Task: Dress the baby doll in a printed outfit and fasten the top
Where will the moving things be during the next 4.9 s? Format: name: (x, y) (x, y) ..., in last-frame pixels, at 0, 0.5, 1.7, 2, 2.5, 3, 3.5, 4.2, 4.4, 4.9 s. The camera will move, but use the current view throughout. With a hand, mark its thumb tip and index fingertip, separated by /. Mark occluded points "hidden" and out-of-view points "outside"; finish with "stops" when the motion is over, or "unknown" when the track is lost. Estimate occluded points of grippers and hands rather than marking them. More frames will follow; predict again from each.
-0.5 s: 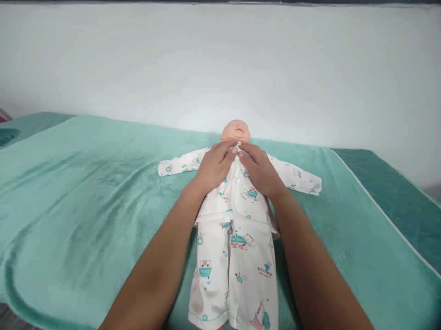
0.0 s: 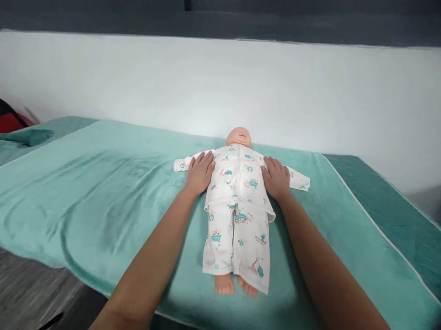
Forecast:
left hand: (214, 162)/(216, 153) (181, 170)/(177, 161) (173, 161)/(160, 147) (175, 165)/(167, 152) (173, 167)/(172, 156) (168, 178)/(168, 168) (206, 289)/(206, 260) (218, 273)/(221, 256) (212, 273)/(214, 266) (209, 272)/(211, 265)
right hand: (263, 165)/(263, 157) (296, 187)/(304, 179) (295, 186)/(302, 180) (295, 186)/(301, 180) (295, 185)/(302, 179) (295, 185)/(301, 178) (280, 266)/(286, 240) (250, 274)/(261, 263) (259, 275)/(279, 276) (260, 307)/(266, 319)

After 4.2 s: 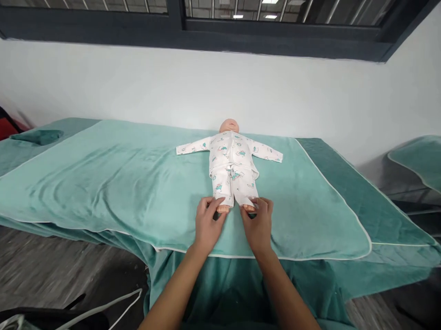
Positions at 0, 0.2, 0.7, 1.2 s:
left hand: (225, 208)/(225, 198) (221, 206)/(222, 201) (218, 209)/(220, 204) (218, 210)/(222, 206)
right hand: (245, 205)/(251, 198) (250, 204)/(262, 203) (251, 216)/(254, 221) (228, 208)/(225, 206)

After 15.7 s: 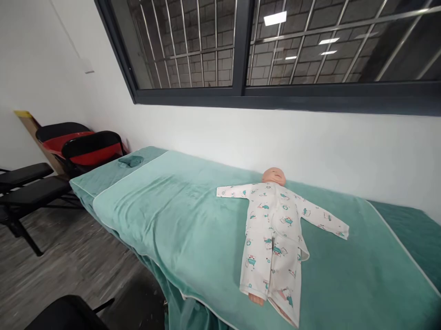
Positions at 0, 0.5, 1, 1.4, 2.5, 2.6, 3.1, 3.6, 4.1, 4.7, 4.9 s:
crumpled cream printed baby clothes: hidden hidden (291, 287) (392, 300) (398, 295) stops

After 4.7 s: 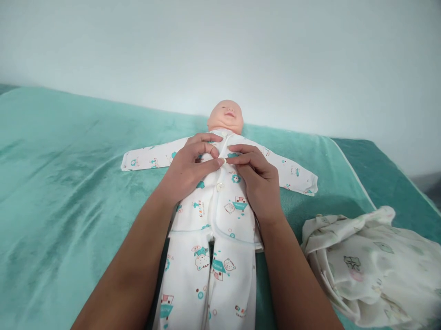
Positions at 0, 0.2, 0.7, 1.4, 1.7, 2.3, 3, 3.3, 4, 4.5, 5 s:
white printed baby top: (219, 181) (218, 181) (217, 182) (217, 181) (218, 180) (215, 184) (214, 184) (215, 185) (211, 187) (209, 185) (215, 182)
left hand: (221, 160)/(218, 163) (218, 154)/(220, 160) (222, 161)/(218, 163) (218, 157)/(214, 167) (217, 158)/(220, 158) (223, 187)/(216, 188) (216, 185)/(213, 187) (214, 187)/(212, 187) (221, 185)/(229, 171) (229, 188)/(224, 155) (216, 166)/(220, 152)
right hand: (240, 163)/(228, 164) (240, 164)/(228, 165) (239, 164)/(228, 165) (241, 162)/(234, 166) (240, 160)/(231, 159) (234, 158)/(229, 174) (221, 171)/(224, 194) (219, 175)/(219, 196) (222, 165)/(226, 179) (221, 174)/(228, 175) (230, 165)/(236, 165)

